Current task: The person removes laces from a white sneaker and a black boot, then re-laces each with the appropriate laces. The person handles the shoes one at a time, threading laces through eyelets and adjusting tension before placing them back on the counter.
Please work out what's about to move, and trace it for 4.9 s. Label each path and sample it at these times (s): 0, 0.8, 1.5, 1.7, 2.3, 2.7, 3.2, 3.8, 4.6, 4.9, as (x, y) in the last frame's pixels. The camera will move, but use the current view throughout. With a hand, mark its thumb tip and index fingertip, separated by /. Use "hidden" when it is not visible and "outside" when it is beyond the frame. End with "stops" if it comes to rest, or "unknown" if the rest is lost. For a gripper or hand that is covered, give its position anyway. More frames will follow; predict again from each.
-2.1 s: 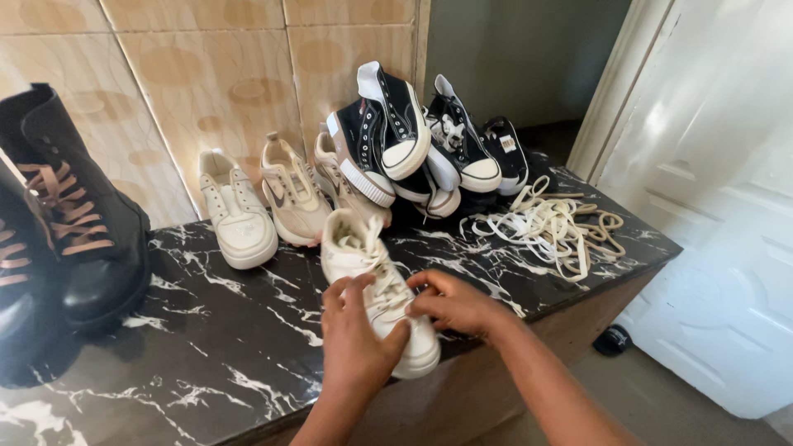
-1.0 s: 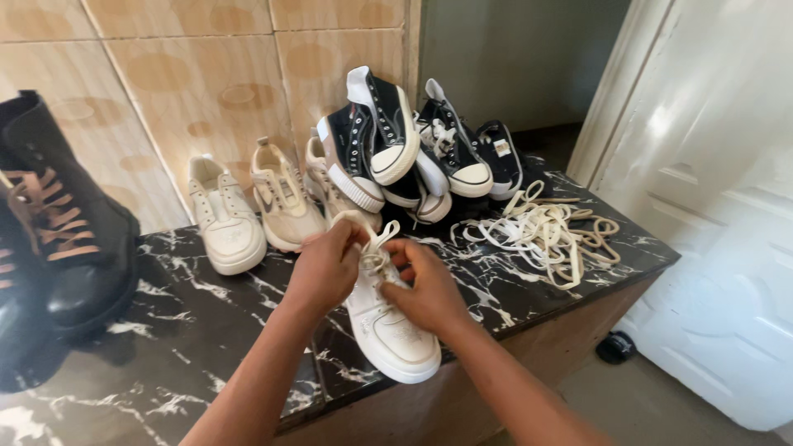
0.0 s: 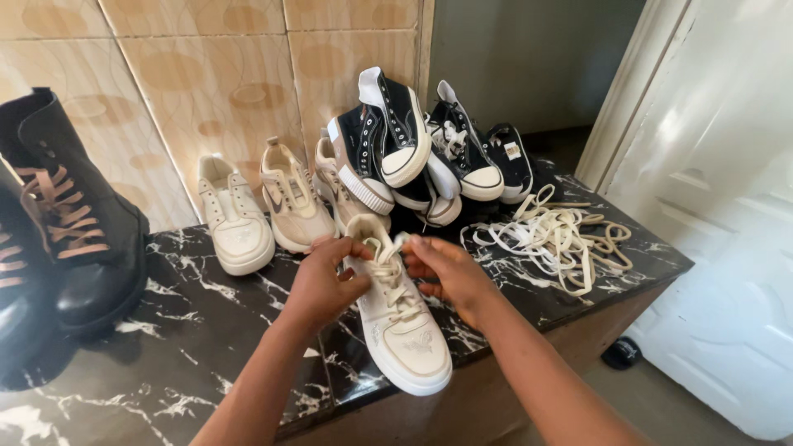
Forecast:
cream flat shoelace: (392, 273) (398, 259) (404, 284) (402, 256) (406, 259) (396, 275) (404, 253) (372, 269) (407, 284) (396, 268)
left hand: (366, 278)/(365, 259) (400, 266)/(384, 254) (382, 278)/(392, 271) (390, 274)/(384, 237) (382, 262)/(378, 253) (383, 260)/(377, 246) (353, 245)/(353, 248) (365, 281)/(366, 253) (400, 294)/(390, 250) (397, 289)/(384, 247)
right hand: (416, 242)/(405, 254) (416, 215)/(409, 215) (383, 248)/(389, 257) (426, 196)/(424, 209) (526, 187)/(517, 194) (381, 242)/(389, 238) (577, 179)/(573, 180) (373, 286)/(382, 270) (395, 290)/(425, 312) (396, 284)/(410, 300)

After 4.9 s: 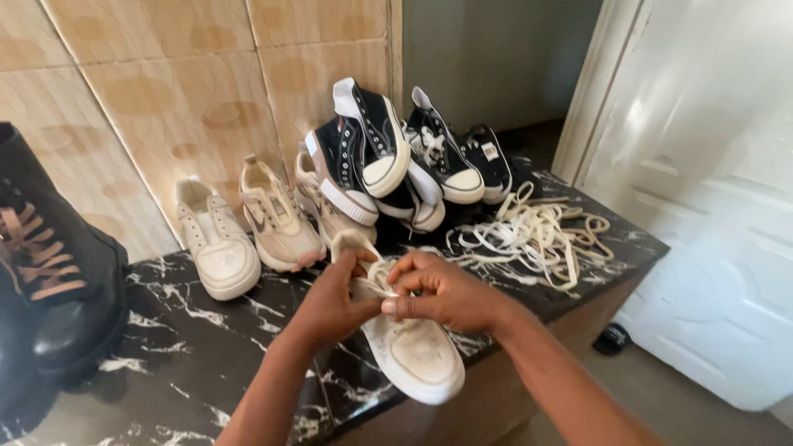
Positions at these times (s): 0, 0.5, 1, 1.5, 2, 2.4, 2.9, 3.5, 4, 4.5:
white low-top sneaker: (401, 322) (402, 320) (403, 318) (404, 320) (402, 315) (403, 317) (400, 314) (396, 292) (393, 300) (393, 310)
cream flat shoelace: (383, 287) (390, 286) (407, 286) (411, 291) (412, 295) (399, 306) (416, 292) (380, 344) (405, 278) (387, 285)
left hand: (386, 306)/(369, 264) (382, 299)/(370, 269) (382, 304)/(370, 271) (387, 300)/(379, 269) (387, 301)/(378, 267) (387, 294)/(377, 260) (387, 301)/(378, 270) (387, 297)/(385, 272) (364, 290)/(370, 270) (366, 292)/(364, 265)
right hand: (384, 305)/(400, 318) (405, 298)/(399, 314) (433, 279)/(423, 300) (450, 264)/(436, 302) (455, 277)/(459, 261) (376, 296)/(381, 293) (474, 218)/(467, 217) (368, 337)/(366, 350) (463, 210)/(470, 192) (394, 257)/(390, 269)

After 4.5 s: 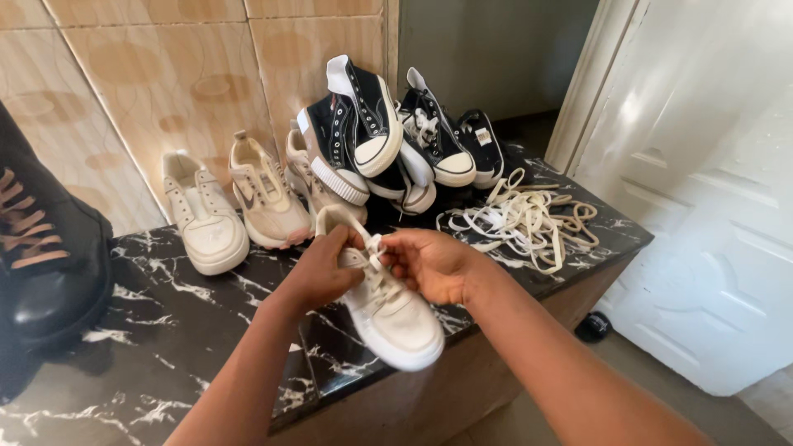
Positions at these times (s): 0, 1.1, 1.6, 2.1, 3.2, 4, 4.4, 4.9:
cream flat shoelace: (378, 269) (407, 278) (386, 282) (391, 285) (387, 273) (406, 264) (409, 275) (418, 259)
left hand: (356, 275)/(355, 249) (359, 281)/(364, 259) (352, 284)/(361, 265) (360, 279)/(350, 279) (355, 266)/(353, 269) (362, 266)/(364, 267) (358, 266)/(358, 269) (354, 267)/(356, 274)
right hand: (385, 240)/(381, 253) (544, 235)/(545, 243) (382, 270)/(393, 256) (370, 250)/(381, 241) (390, 252)/(378, 252) (421, 213)/(417, 213) (443, 220)/(452, 204) (484, 194)/(477, 192)

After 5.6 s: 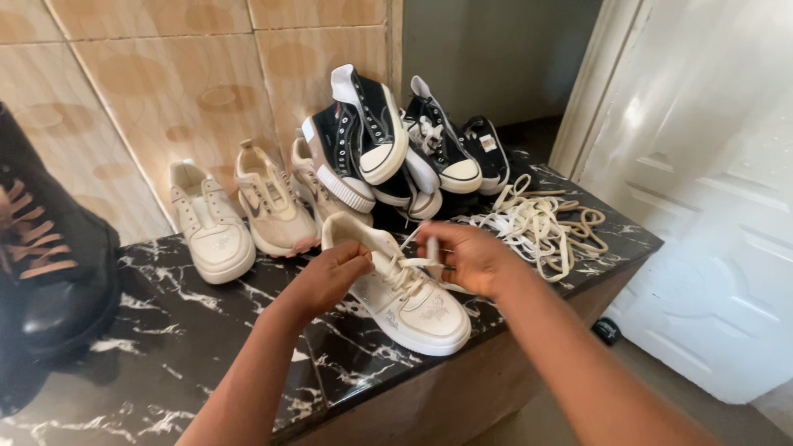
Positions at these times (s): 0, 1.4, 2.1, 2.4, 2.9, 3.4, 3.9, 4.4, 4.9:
cream flat shoelace: (411, 268) (409, 286) (407, 279) (386, 282) (410, 305) (365, 324) (396, 300) (414, 270) (417, 280)
left hand: (369, 261)/(367, 271) (376, 261)/(368, 267) (378, 266)/(374, 268) (379, 265)/(376, 265) (388, 273)/(396, 263) (283, 260)/(290, 248) (379, 272)/(385, 237) (375, 271)/(386, 234) (370, 272)/(383, 236)
right hand: (420, 228)/(418, 240) (430, 314)/(449, 307) (405, 268)/(415, 265) (369, 254)/(360, 268) (413, 274)/(417, 269) (421, 265)/(422, 264) (412, 275)/(414, 276) (487, 199)/(493, 211) (597, 189)/(607, 181)

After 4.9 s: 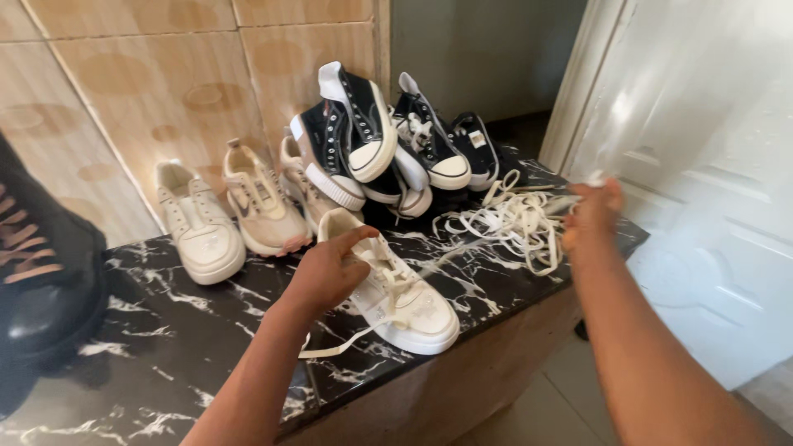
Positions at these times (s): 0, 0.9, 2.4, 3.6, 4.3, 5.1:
white low-top sneaker: (392, 286) (392, 283) (390, 300) (386, 304) (377, 307) (376, 304)
cream flat shoelace: (409, 278) (400, 271) (425, 282) (399, 300) (406, 310) (440, 264)
left hand: (361, 271)/(373, 235) (370, 270)/(371, 228) (370, 279)/(382, 237) stops
right hand: (586, 185)/(596, 177) (419, 251)/(416, 252) (541, 197)/(532, 199) (396, 306)/(390, 295) (412, 281)/(410, 280) (588, 158)/(580, 163)

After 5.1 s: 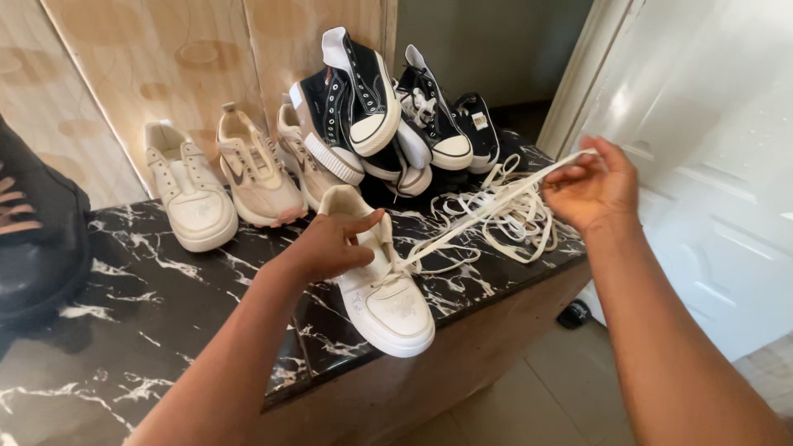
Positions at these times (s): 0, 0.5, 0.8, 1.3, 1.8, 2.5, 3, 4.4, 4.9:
cream flat shoelace: (440, 242) (409, 267) (426, 249) (436, 245) (447, 283) (446, 228) (464, 279) (481, 195) (448, 317)
left hand: (368, 257)/(382, 209) (385, 270)/(382, 210) (381, 273)/(381, 209) (379, 275)/(390, 209) (385, 274)/(389, 209) (383, 273)/(390, 207) (383, 276)/(389, 210) (383, 271)/(385, 207) (383, 268)/(386, 211)
right hand: (596, 141)/(587, 145) (418, 261)/(411, 250) (393, 289)/(398, 278) (526, 122)/(521, 139) (468, 208)/(471, 222) (477, 162)/(469, 175) (474, 196)/(470, 205) (490, 142)/(492, 162) (396, 292)/(409, 287)

